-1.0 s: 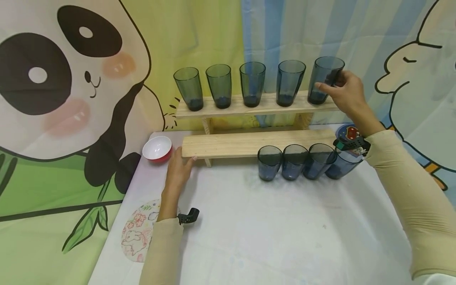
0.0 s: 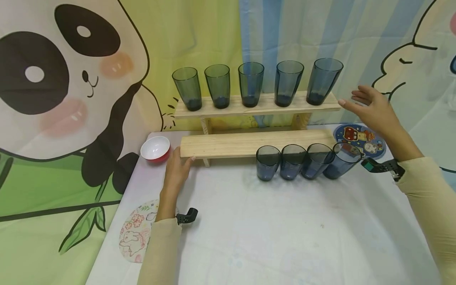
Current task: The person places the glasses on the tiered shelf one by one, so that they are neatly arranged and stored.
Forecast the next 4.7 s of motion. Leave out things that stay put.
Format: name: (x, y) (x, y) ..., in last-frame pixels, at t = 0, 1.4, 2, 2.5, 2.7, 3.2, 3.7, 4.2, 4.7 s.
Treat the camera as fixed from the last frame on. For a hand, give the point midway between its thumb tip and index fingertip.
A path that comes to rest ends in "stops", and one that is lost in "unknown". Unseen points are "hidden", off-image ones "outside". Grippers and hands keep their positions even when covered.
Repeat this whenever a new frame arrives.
smoky blue translucent glass: (342, 161) (341, 161) (342, 161) (341, 161) (343, 159) (361, 144) (330, 119) (263, 115) (221, 120)
right hand: (351, 92) (343, 160) (341, 162) (342, 163) (344, 161) (361, 143) (327, 121) (263, 116) (220, 119)

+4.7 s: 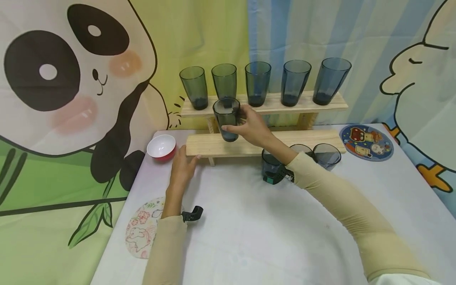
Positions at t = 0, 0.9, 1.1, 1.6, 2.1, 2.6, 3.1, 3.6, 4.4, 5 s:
smoky blue translucent glass: (227, 120) (196, 131) stops
right hand: (226, 118) (193, 129) (192, 129) (193, 129) (204, 116) (286, 108) (343, 135) (331, 158) (322, 161) (323, 162)

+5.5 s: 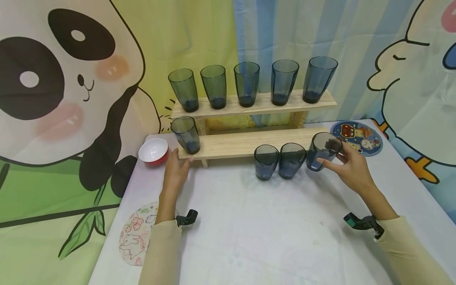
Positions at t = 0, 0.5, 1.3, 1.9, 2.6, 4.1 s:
smoky blue translucent glass: (323, 152) (326, 131) (266, 115) (231, 123) (219, 128) (217, 131)
right hand: (323, 151) (325, 131) (266, 112) (230, 118) (217, 126) (289, 122)

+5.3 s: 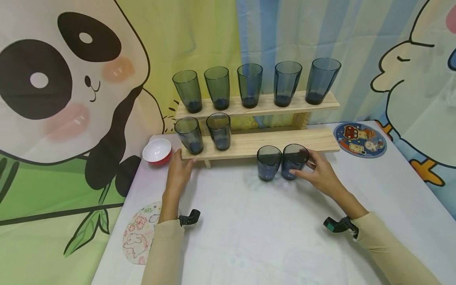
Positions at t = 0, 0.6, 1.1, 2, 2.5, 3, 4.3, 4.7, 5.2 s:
smoky blue translucent glass: (294, 162) (295, 161) (303, 137) (265, 121) (255, 126) (252, 128) stops
right hand: (295, 160) (297, 159) (305, 137) (267, 117) (256, 122) (252, 125) (279, 142) (273, 158) (268, 160)

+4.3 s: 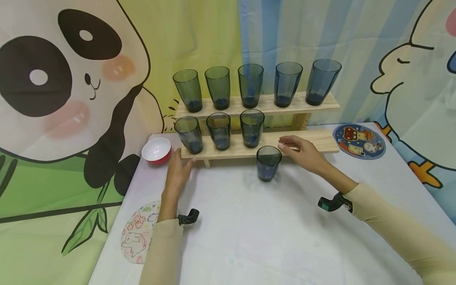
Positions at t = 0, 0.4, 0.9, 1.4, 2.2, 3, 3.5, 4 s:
smoky blue translucent glass: (268, 163) (268, 163) (268, 163) (268, 163) (272, 160) (288, 128) stops
right hand: (279, 142) (273, 158) (268, 161) (268, 162) (270, 160) (286, 129) stops

